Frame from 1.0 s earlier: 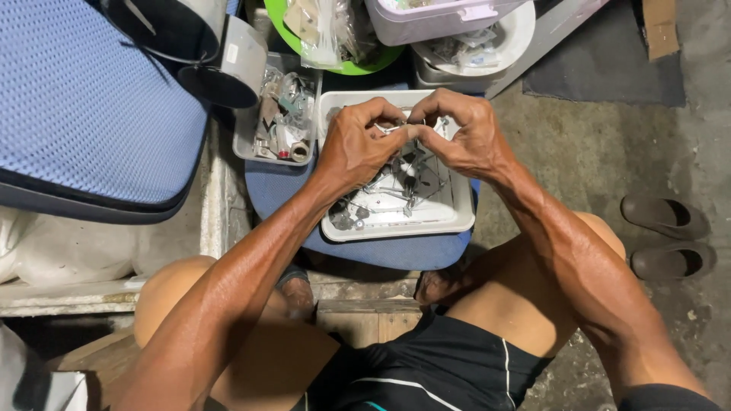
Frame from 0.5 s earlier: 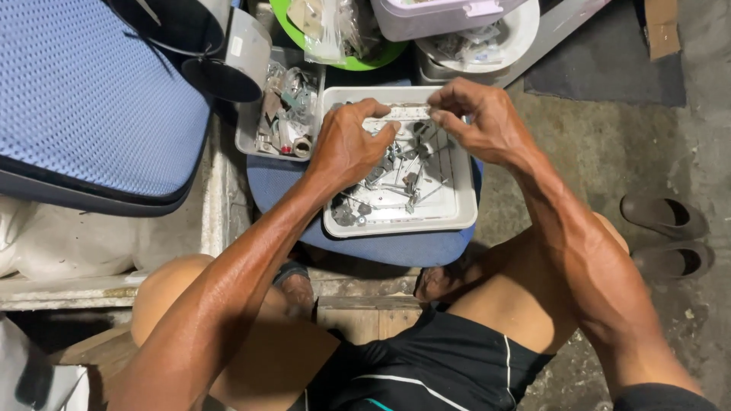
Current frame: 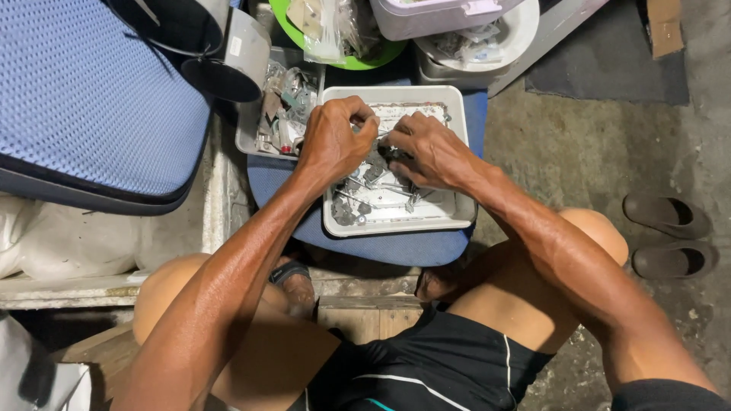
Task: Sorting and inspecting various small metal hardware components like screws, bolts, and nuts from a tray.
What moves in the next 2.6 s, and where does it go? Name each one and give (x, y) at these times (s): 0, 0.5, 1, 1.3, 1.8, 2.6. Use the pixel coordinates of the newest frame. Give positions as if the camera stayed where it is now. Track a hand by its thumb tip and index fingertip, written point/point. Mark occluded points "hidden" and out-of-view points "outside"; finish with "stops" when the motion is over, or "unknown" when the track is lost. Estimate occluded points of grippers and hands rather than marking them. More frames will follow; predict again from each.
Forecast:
small metal pin with disc head: (363, 121) (342, 115) (342, 115) (342, 115) hidden hidden
thin metal pin: hidden (408, 110) (404, 122) (406, 123) (421, 131) (406, 143)
left hand: (373, 123)/(376, 124) (371, 177)/(369, 176) (381, 178)/(382, 164) (384, 176)/(389, 172) (372, 124)/(377, 112) (381, 123)/(384, 122)
right hand: (394, 162)/(388, 146) (419, 110)/(413, 105) (410, 121)/(413, 114) (414, 122)/(413, 115) (425, 124)/(416, 121) (414, 135)/(406, 137)

